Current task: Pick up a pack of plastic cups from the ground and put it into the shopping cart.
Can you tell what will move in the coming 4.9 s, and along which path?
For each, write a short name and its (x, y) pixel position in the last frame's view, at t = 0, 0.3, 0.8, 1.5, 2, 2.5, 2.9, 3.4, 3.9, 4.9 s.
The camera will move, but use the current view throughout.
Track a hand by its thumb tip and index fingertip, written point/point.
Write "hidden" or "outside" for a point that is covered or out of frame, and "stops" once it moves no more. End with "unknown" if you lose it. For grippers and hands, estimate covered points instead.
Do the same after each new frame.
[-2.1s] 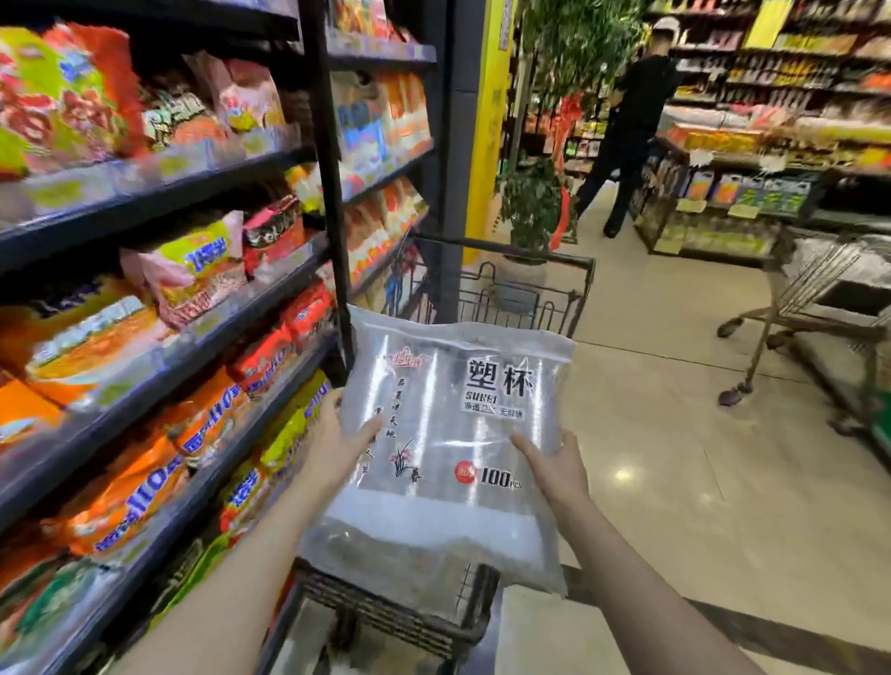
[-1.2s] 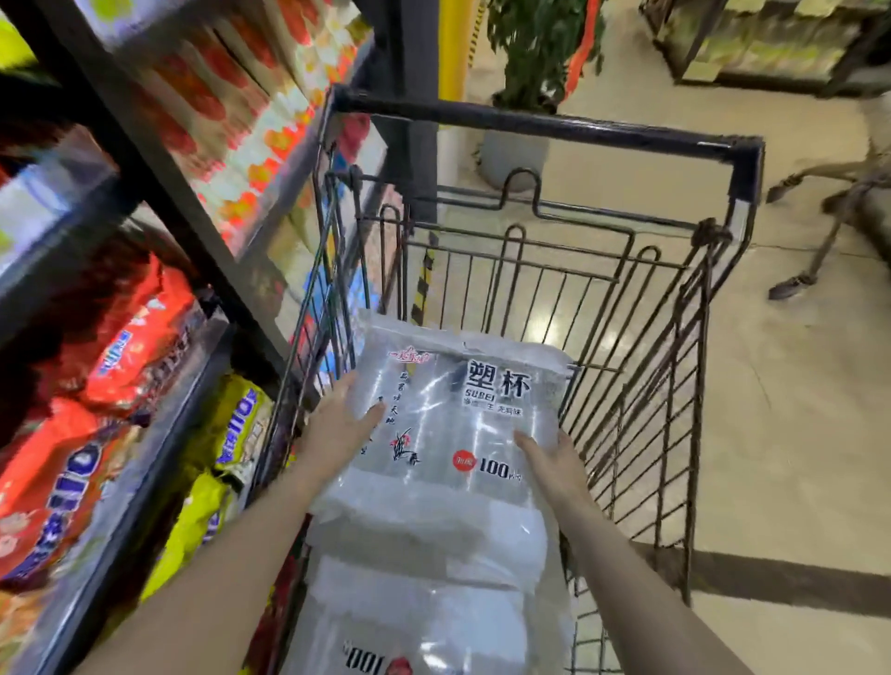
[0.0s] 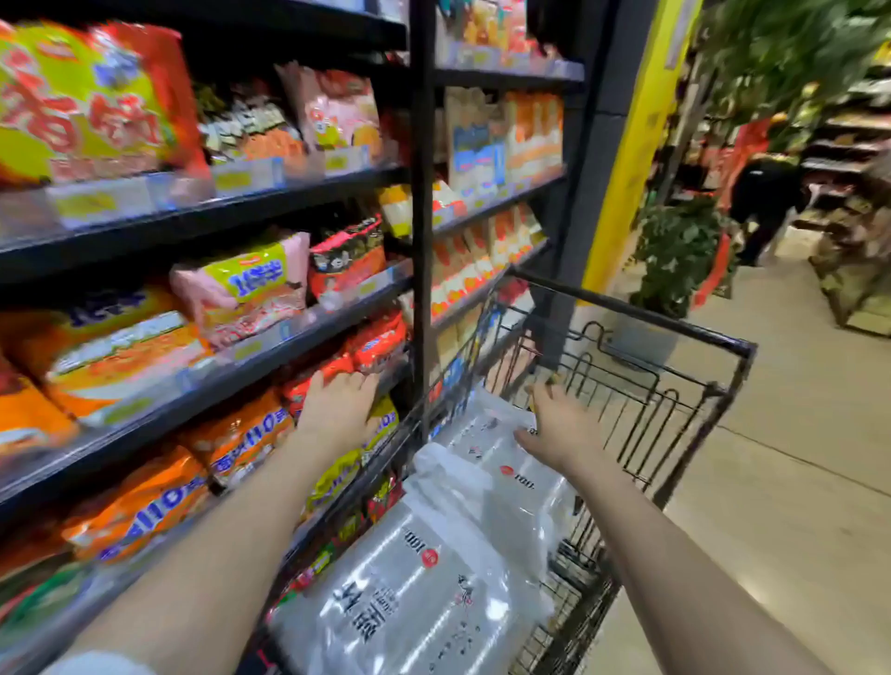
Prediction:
left hand: (380, 417)/(371, 379) outside unknown
right hand: (515, 426)/(529, 387) (306, 533)/(324, 455) unknown

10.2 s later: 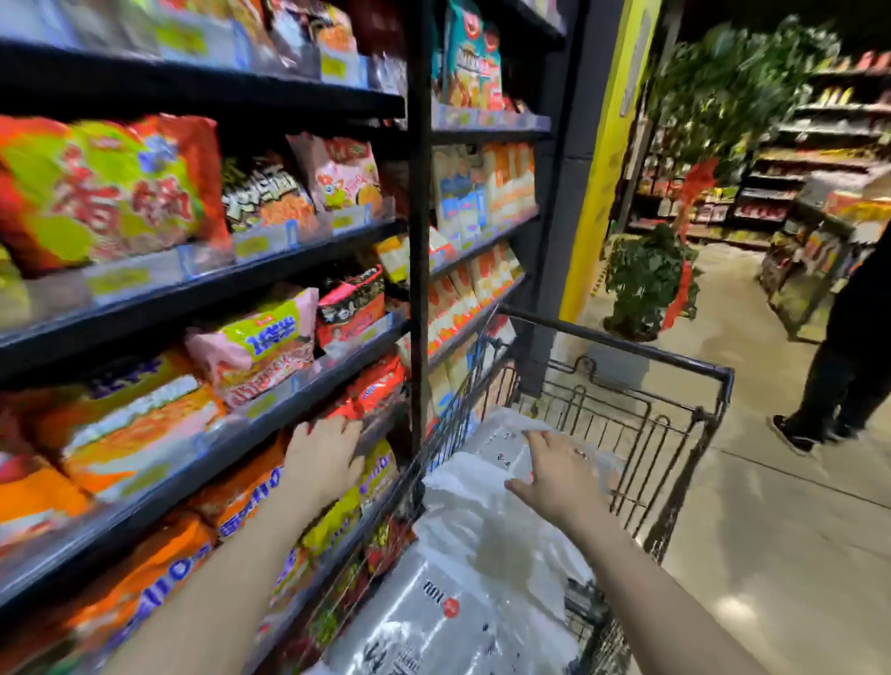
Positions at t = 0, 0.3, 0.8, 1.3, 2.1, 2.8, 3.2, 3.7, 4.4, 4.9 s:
left hand: (344, 492)/(341, 456) outside/(118, 648) unknown
right hand: (504, 471)/(525, 426) (385, 520)/(391, 449) unknown

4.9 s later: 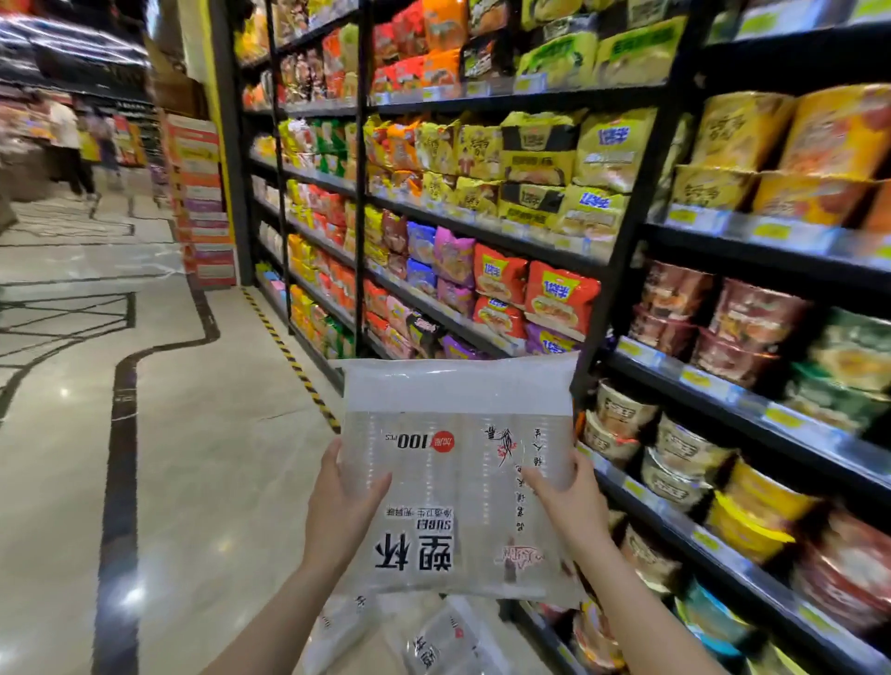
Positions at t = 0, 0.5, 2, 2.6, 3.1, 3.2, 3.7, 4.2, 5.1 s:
clear pack of plastic cups: (457, 476) outside hidden hidden hidden hidden hidden hidden hidden
left hand: (392, 474)/(345, 434) outside unknown

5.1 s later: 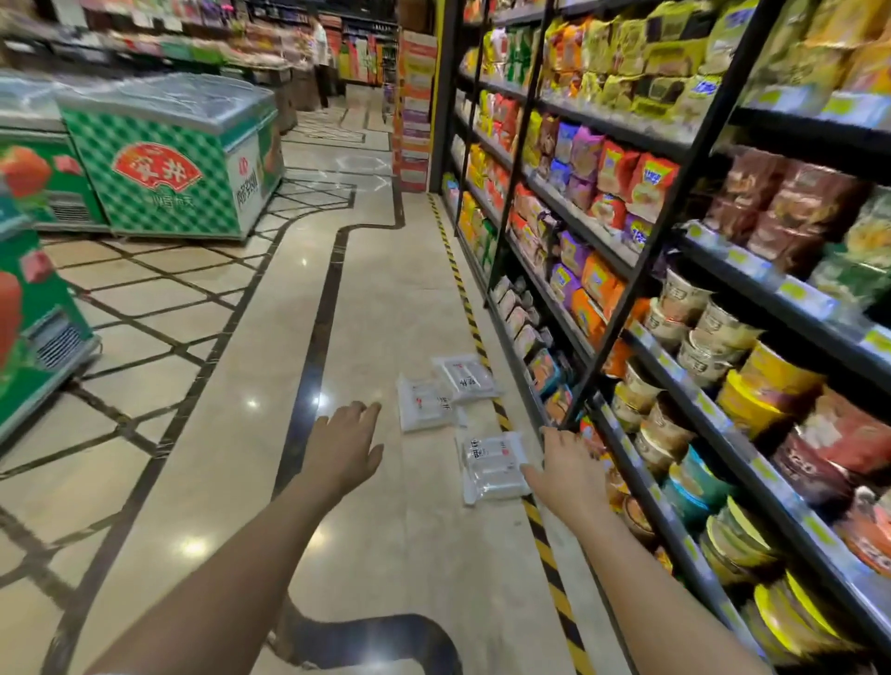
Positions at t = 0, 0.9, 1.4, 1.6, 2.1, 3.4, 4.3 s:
clear pack of plastic cups: (426, 402) (426, 402) (426, 402) (426, 402) (423, 407) (467, 320) (443, 259)
left hand: (383, 439)/(377, 402) (370, 283)/(368, 275) (401, 315)/(400, 312) (414, 348)/(412, 345) (427, 388)/(424, 382) (465, 307)/(467, 302) (470, 235)/(514, 237)
right hand: (522, 458)/(543, 428) (431, 311)/(445, 308) (438, 344)/(452, 348) (436, 377)/(450, 385) (440, 413)/(451, 432) (482, 330)/(498, 338) (419, 241)/(406, 257)

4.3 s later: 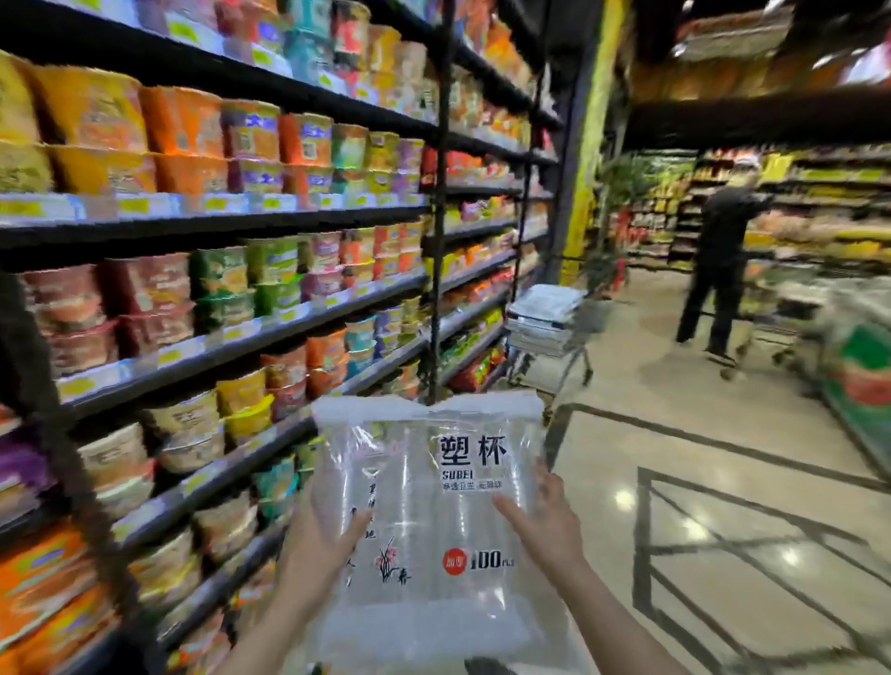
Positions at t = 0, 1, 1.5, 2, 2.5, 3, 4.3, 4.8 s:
clear pack of plastic cups: (434, 529) (581, 335) (567, 298) (552, 280) (543, 295) (542, 303) hidden hidden
left hand: (378, 507)/(322, 471) (561, 310)/(533, 308) (551, 280)/(533, 278) (540, 265)/(528, 261) (531, 281)/(523, 279) (531, 289)/(524, 287) (516, 295)/(505, 289) (597, 352)/(594, 353)
right hand: (494, 490)/(531, 463) (610, 316)/(631, 314) (589, 284)/(606, 286) (569, 269)/(581, 274) (559, 285)/(571, 291) (558, 293)/(571, 299) (510, 283)/(499, 276) (540, 331)/(523, 326)

